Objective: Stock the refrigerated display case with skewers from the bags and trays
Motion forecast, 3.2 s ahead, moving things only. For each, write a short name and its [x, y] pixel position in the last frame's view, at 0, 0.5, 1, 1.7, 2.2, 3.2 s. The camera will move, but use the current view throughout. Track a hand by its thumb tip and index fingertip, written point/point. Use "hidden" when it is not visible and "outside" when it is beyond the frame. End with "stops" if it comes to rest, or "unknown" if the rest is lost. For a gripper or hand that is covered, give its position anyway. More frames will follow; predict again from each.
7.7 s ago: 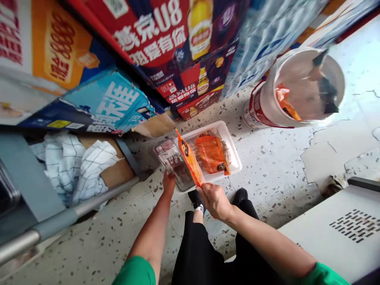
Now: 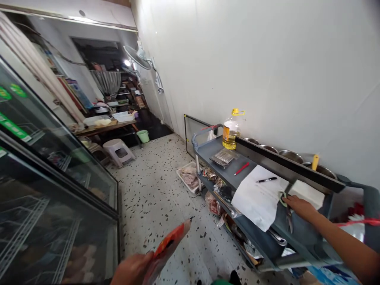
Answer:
orange bag of pork skewers: hidden [163, 261] [175, 175] [197, 127] stops

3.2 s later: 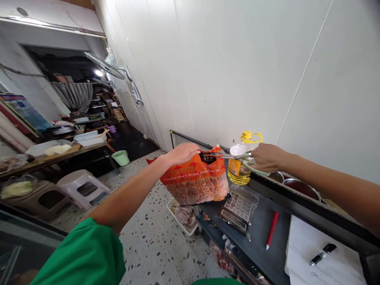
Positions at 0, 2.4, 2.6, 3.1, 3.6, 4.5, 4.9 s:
scissors with pale green handles: [235, 158] outside hidden hidden hidden hidden hidden
left hand: [200, 151]/[199, 153] [208, 150]/[204, 151] [209, 151]/[205, 155] [202, 147]/[199, 152] [204, 144]/[200, 147] [182, 150]/[179, 152] [185, 146]/[180, 148]
right hand: [241, 167]/[257, 164] [278, 214]/[278, 208] [219, 177]/[219, 166] [201, 169]/[205, 173] [205, 178]/[208, 179] [195, 186]/[200, 189] [202, 184]/[209, 188]

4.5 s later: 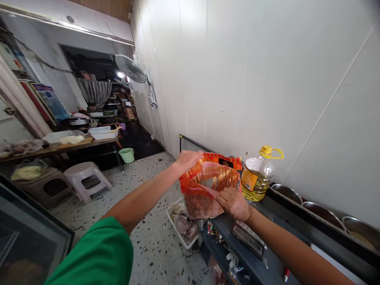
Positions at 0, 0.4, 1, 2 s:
right hand: [216, 198]/[219, 201] [225, 196]/[231, 201] [226, 202]/[226, 203] unknown

